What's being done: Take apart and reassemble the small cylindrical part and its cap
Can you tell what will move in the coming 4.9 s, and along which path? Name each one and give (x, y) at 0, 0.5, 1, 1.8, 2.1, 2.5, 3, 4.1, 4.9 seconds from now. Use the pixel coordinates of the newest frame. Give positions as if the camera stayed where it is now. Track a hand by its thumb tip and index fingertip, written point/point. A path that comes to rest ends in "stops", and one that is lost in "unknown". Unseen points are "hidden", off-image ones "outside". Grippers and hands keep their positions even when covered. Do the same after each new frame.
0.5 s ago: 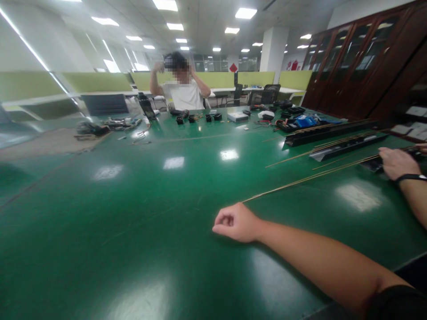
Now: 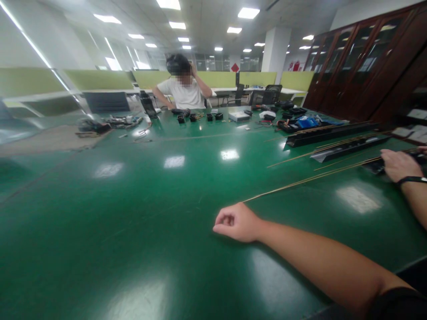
right hand: (214, 231)/(217, 229) (214, 229)/(215, 226) (229, 213)/(225, 197) (225, 219)/(219, 209) (224, 219)/(219, 210) (224, 219)/(220, 205) (224, 221)/(219, 209) stops

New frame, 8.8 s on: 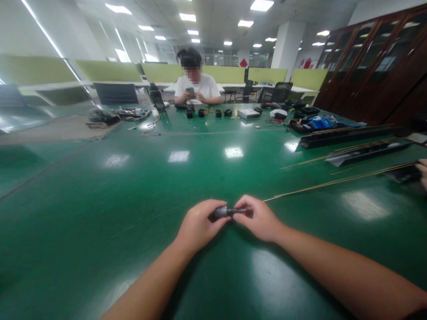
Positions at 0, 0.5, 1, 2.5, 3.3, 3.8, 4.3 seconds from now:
small black and silver cylindrical part: (223, 212) (223, 211) (221, 210) (201, 192) hidden hidden hidden
left hand: (227, 218)/(227, 207) (226, 216)/(226, 206) (225, 216)/(225, 204) (208, 193)/(204, 192) unknown
right hand: (235, 216)/(235, 212) (235, 215)/(237, 211) (236, 214)/(237, 210) (251, 189)/(252, 208) (248, 189)/(251, 210) (245, 192)/(248, 213) (231, 212)/(241, 225)

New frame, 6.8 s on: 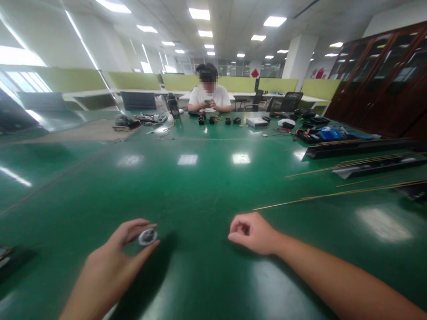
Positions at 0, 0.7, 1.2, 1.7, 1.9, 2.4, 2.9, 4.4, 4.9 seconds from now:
small black and silver cylindrical part: (147, 236) (222, 213) (224, 214) (223, 211) (222, 213) (226, 216) stops
left hand: (157, 238)/(148, 225) (226, 219)/(224, 211) (228, 221)/(228, 208) (230, 220)/(225, 213) (227, 218)/(224, 211) (230, 222)/(231, 213) stops
right hand: (229, 238)/(233, 237) (238, 228)/(232, 213) (236, 229)/(226, 214) (235, 231)/(226, 212) (236, 230)/(230, 212) (237, 227)/(232, 212) (236, 225)/(232, 216) (233, 224)/(234, 220) (234, 223)/(235, 220)

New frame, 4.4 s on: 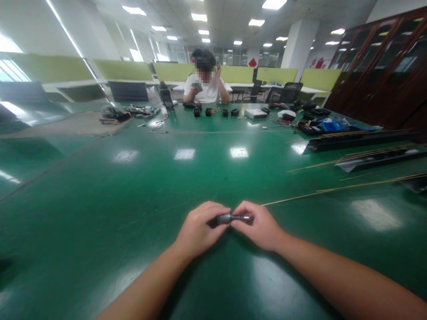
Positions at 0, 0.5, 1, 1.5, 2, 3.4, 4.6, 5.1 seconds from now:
small black and silver cylindrical part: (227, 219) (226, 218) (226, 219) (226, 218) (224, 217) (220, 212) hidden hidden
left hand: (228, 222)/(231, 214) (228, 223)/(230, 214) (228, 222)/(230, 213) (227, 221)/(230, 213) (226, 221)/(228, 212) (220, 216)/(224, 206) unknown
right hand: (233, 224)/(234, 220) (233, 222)/(235, 219) (234, 222)/(235, 219) (234, 222)/(236, 220) (235, 221)/(236, 218) (237, 217)/(239, 213) stops

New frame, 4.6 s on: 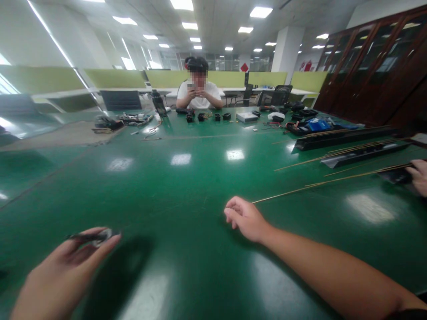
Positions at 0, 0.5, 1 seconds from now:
right hand: (225, 211)/(227, 212) (225, 213)/(226, 213) (220, 223)/(221, 219)

